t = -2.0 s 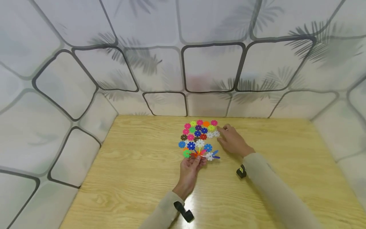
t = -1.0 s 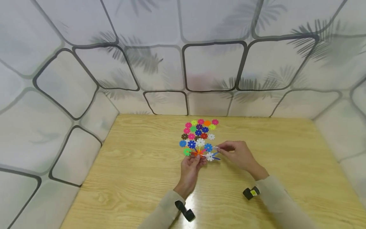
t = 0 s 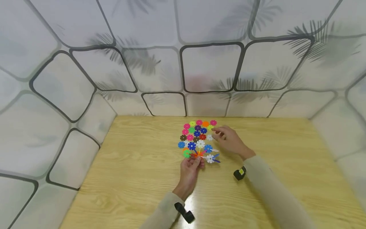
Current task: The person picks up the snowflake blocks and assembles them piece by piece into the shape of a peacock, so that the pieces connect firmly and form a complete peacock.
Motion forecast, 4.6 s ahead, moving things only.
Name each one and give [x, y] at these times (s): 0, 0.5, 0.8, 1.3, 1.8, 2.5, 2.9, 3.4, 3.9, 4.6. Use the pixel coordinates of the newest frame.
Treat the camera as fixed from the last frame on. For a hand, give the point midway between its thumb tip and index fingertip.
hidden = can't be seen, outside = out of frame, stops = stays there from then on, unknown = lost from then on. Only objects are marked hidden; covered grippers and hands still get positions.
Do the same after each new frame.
white snowflake block: [215, 150] [216, 152] [216, 152] [216, 152] [218, 155] [219, 159] [216, 154] [217, 155] [217, 156] [215, 160]
white snowflake block: [210, 137] [211, 143] [213, 145] [216, 148] [218, 150] [218, 153] [215, 148] [217, 149] [218, 150] [217, 155]
pink snowflake block: [213, 123] [213, 123] [213, 123] [213, 123] [213, 123] [213, 123] [213, 123] [221, 129] [218, 144] [213, 150]
right hand: [212, 135] [211, 144] [211, 147] [216, 146] [219, 150] [219, 153] [219, 133] [219, 132] [220, 143] [215, 149]

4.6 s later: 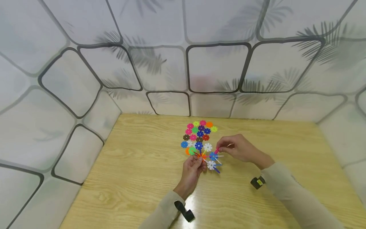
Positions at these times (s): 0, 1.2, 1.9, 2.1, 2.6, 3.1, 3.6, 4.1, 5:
yellow snowflake block: [214, 128] [214, 128] [217, 142] [216, 141] [216, 145] [214, 145] [215, 145] [215, 144] [217, 148]
red snowflake block: [206, 137] [206, 137] [206, 137] [206, 137] [206, 137] [206, 137] [206, 137] [208, 138] [217, 141]
right hand: [218, 150] [216, 135] [218, 140] [219, 141] [217, 144] [216, 147] [215, 138] [209, 140] [217, 141]

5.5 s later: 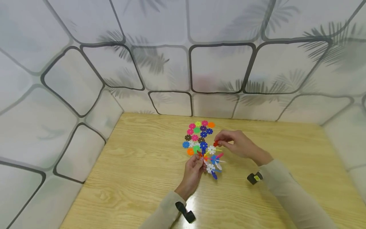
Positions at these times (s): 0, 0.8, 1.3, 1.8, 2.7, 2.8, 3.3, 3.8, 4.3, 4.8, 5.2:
white snowflake block: [218, 166] [218, 166] [221, 156] [220, 163] [216, 168] [216, 168] [220, 165] [221, 165] [221, 171] [220, 172] [220, 174]
white snowflake block: [221, 162] [221, 162] [221, 150] [223, 158] [219, 164] [219, 164] [223, 161] [224, 162] [225, 167] [225, 170] [225, 172]
pink snowflake block: [220, 156] [219, 156] [218, 147] [221, 153] [219, 158] [219, 159] [222, 156] [223, 156] [225, 161] [225, 164] [226, 166]
yellow snowflake block: [219, 151] [218, 152] [215, 144] [219, 149] [218, 155] [218, 155] [220, 151] [221, 152] [223, 157] [225, 159] [225, 161]
red snowflake block: [216, 144] [215, 147] [211, 139] [216, 143] [218, 148] [217, 149] [219, 146] [220, 147] [223, 151] [225, 153] [226, 155]
dark blue snowflake block: [209, 131] [209, 131] [209, 131] [212, 135] [214, 145] [213, 146] [214, 144] [216, 144] [219, 147] [221, 149] [222, 151]
orange snowflake block: [212, 125] [212, 125] [212, 125] [212, 125] [212, 125] [212, 125] [212, 125] [213, 132] [218, 137] [216, 144] [217, 145]
right hand: [217, 142] [215, 147] [211, 131] [213, 135] [214, 143] [213, 144] [214, 134] [215, 133] [220, 137] [219, 144] [218, 145]

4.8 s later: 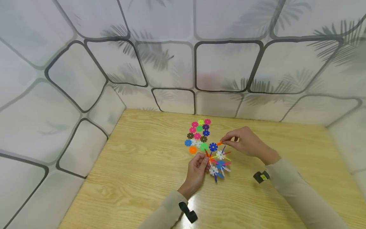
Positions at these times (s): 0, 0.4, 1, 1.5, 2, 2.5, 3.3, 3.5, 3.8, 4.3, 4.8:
white snowflake block: [222, 172] [222, 174] [223, 175] [223, 176] [224, 178] [226, 178] [226, 181] [226, 178] [223, 175] hidden hidden
white snowflake block: [227, 169] [227, 171] [228, 173] [228, 174] [229, 176] [230, 175] [231, 178] [231, 175] [229, 172] hidden hidden
pink snowflake block: [228, 163] [228, 165] [229, 167] [229, 168] [230, 170] [231, 169] [232, 173] [232, 169] [229, 167] [226, 167] [226, 170]
yellow snowflake block: [227, 159] [228, 160] [229, 162] [229, 163] [230, 165] [230, 163] [232, 166] [231, 164] [229, 162] [227, 162] [226, 165]
red snowflake block: [228, 153] [228, 155] [229, 156] [230, 156] [231, 159] [231, 157] [232, 161] [231, 158] [230, 156] [228, 156] [229, 160]
dark blue snowflake block: [224, 148] [225, 150] [226, 152] [226, 153] [226, 154] [226, 153] [228, 156] [227, 153] [227, 152] [224, 152] [227, 154]
orange snowflake block: [220, 143] [220, 144] [219, 146] [219, 147] [220, 147] [217, 147] [221, 149] [221, 147] [224, 149] stops
dark blue snowflake block: [206, 133] [206, 133] [206, 133] [206, 133] [206, 133] [206, 133] [206, 133] [206, 133] [206, 133] [206, 133] [219, 143]
right hand: [222, 144] [221, 145] [221, 146] [221, 148] [222, 149] [220, 148] [224, 150] [223, 149] [225, 146] [206, 134] [216, 143]

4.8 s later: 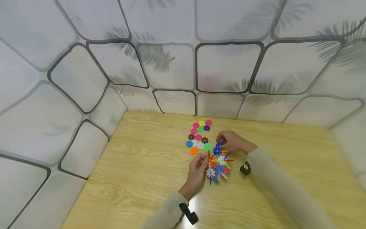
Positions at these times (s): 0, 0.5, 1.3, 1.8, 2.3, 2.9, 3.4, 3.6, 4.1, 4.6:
yellow snowflake block: [228, 166] [226, 168] [225, 167] [224, 165] [225, 169] [224, 172] [224, 173] [223, 174] [224, 174] [224, 168]
red snowflake block: [230, 161] [229, 163] [227, 161] [226, 159] [228, 164] [228, 167] [228, 169] [227, 169] [228, 170] [228, 164]
dark blue snowflake block: [228, 155] [226, 157] [225, 156] [223, 153] [226, 158] [227, 161] [226, 162] [227, 163] [227, 165] [225, 158]
orange snowflake block: [225, 151] [225, 151] [223, 150] [220, 148] [224, 152] [225, 157] [226, 159] [226, 160] [227, 159] [224, 152]
dark blue snowflake block: [220, 144] [222, 147] [219, 147] [217, 144] [222, 147] [225, 150] [226, 153] [225, 153] [225, 152] [222, 147]
brown snowflake block: [205, 140] [205, 140] [205, 140] [205, 140] [214, 142] [221, 146] [221, 149] [221, 150] [220, 151] [216, 144]
right hand: [217, 144] [224, 146] [220, 145] [207, 140] [215, 140] [222, 143] [222, 147] [223, 148] [220, 147] [210, 131]

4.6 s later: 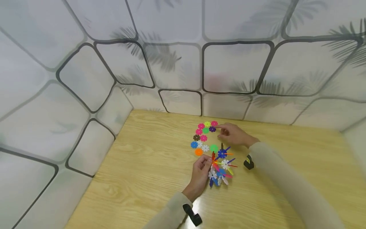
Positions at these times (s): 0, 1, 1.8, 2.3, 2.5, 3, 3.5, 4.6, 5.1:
multicolored snowflake block assembly: [220, 165] [221, 167] [223, 169] [224, 171] [224, 171] [224, 172] [221, 168] stops
red snowflake block: [233, 166] [235, 170] [236, 175] [237, 179] [237, 179] [236, 180] [234, 173] stops
dark blue snowflake block: [231, 160] [235, 164] [236, 169] [237, 173] [237, 173] [236, 175] [233, 168] stops
orange snowflake block: [230, 154] [234, 158] [236, 164] [237, 167] [237, 166] [236, 169] [232, 162] stops
dark blue snowflake block: [228, 149] [232, 152] [235, 156] [237, 161] [236, 160] [236, 163] [232, 156] stops
brown snowflake block: [222, 146] [227, 149] [229, 152] [233, 156] [231, 155] [232, 157] [227, 151] stops
purple snowflake block: [212, 129] [227, 142] [226, 149] [226, 152] [226, 152] [225, 152] [224, 149] stops
pink snowflake block: [214, 124] [214, 124] [214, 124] [214, 124] [214, 124] [214, 124] [214, 124] [221, 142] [221, 145]
right hand: [215, 132] [228, 143] [227, 149] [227, 153] [226, 152] [225, 152] [219, 133] [221, 139] [222, 144]

